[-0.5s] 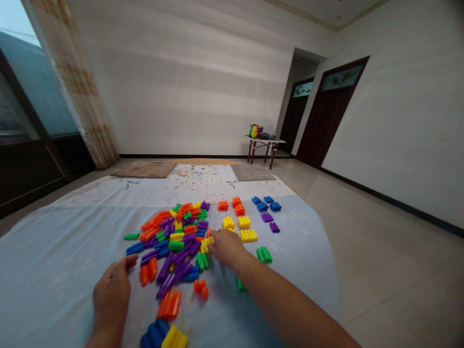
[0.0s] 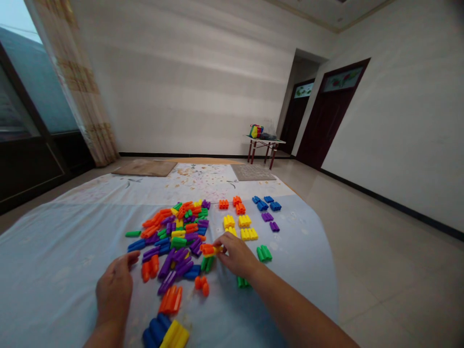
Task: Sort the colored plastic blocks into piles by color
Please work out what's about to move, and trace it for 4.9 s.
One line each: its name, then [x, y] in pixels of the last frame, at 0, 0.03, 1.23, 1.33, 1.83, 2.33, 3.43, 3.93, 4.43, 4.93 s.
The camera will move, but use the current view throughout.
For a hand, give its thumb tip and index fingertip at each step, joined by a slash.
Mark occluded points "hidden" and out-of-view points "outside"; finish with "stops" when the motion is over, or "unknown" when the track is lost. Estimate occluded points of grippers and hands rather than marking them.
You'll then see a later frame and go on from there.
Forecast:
yellow plastic block: [218, 249] [221, 250] [211, 265] [212, 264] [240, 231] [247, 230] [244, 218] stops
orange plastic block: [207, 249] [209, 252] [181, 251] [184, 251] stops
left hand: [126, 260]/[137, 255] [126, 261]/[137, 255] [184, 259]/[179, 247] [187, 260]/[182, 248] stops
right hand: [220, 254]/[213, 248] [221, 256]/[214, 250] [216, 278]/[214, 269] [214, 280]/[215, 267] [244, 241]/[239, 227] [252, 235]/[245, 227] [252, 220]/[242, 212] [245, 224]/[239, 212] stops

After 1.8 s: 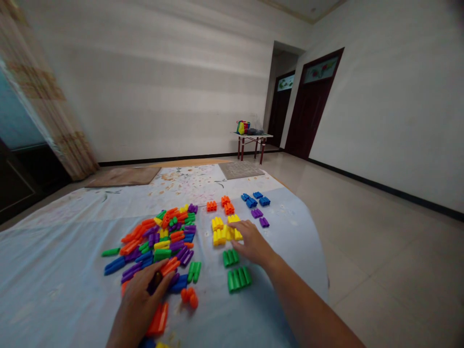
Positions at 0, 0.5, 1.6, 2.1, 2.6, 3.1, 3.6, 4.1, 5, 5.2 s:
yellow plastic block: [228, 233] [237, 231] [233, 219] stops
right hand: [232, 244]/[227, 230] [242, 235]/[234, 228] [241, 220]/[231, 213] [234, 225]/[228, 213] [232, 224]/[228, 212] [235, 222]/[228, 212] [234, 227]/[228, 211] [233, 230]/[225, 214] [232, 226]/[223, 210] [217, 229]/[211, 215]

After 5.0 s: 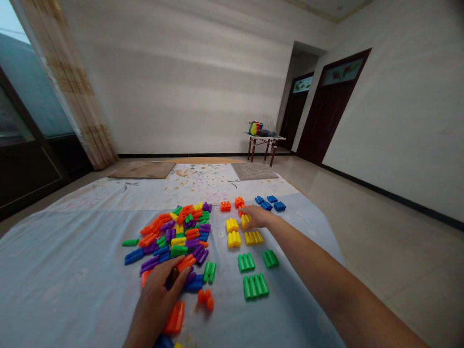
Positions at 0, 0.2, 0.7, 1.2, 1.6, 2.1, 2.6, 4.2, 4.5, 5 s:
orange plastic block: [186, 263] [186, 261] [203, 271] [224, 292] stops
orange plastic block: [206, 300] [206, 300] [206, 300] [206, 300] [206, 296] [214, 305] [237, 261] [240, 199] stops
left hand: [188, 270]/[185, 258] [187, 271]/[183, 257] [198, 284]/[192, 260] [143, 264]/[142, 259] [138, 268]/[140, 264] [142, 269]/[143, 265] [140, 270]/[143, 265] [138, 270]/[143, 267] [139, 270]/[145, 268] [140, 268]/[147, 264]
right hand: [247, 228]/[238, 211] [235, 230]/[229, 215] [211, 264]/[205, 257] [224, 286]/[217, 277] [203, 321]/[204, 291] [214, 322]/[208, 299] [233, 277]/[234, 255] [245, 199]/[239, 195] [243, 198]/[236, 194] [222, 266]/[220, 256]

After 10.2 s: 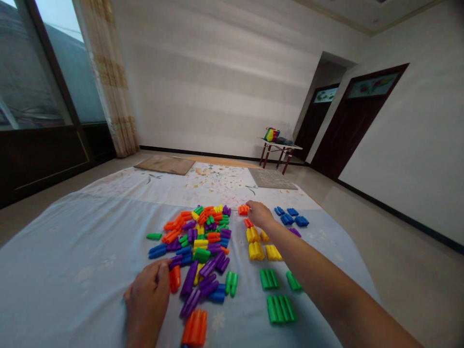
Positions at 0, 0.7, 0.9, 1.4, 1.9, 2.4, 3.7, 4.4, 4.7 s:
purple plastic block: [208, 286] [210, 297] [221, 309] [228, 315] [229, 309] stops
purple plastic block: [189, 278] [189, 278] [189, 278] [188, 275] [254, 282] [261, 273] [304, 241] [298, 241] [300, 242]
left hand: [164, 267]/[169, 262] [164, 269]/[170, 263] [164, 271]/[169, 264] [193, 284]/[187, 281] [259, 292]/[254, 287] [234, 269]/[227, 263] unknown
right hand: [251, 212]/[246, 207] [214, 313]/[206, 294] [232, 317]/[218, 313] [240, 323]/[228, 315] [258, 287]/[251, 266] [261, 284]/[258, 270] [307, 254]/[298, 232] [308, 250]/[297, 232] [306, 247]/[301, 230]

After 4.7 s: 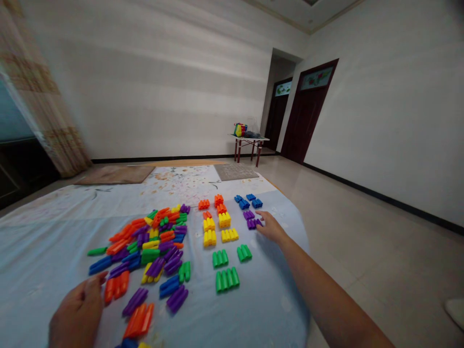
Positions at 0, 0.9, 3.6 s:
right hand: [257, 226]/[253, 213] [252, 230]/[249, 223] [254, 232]/[257, 223]

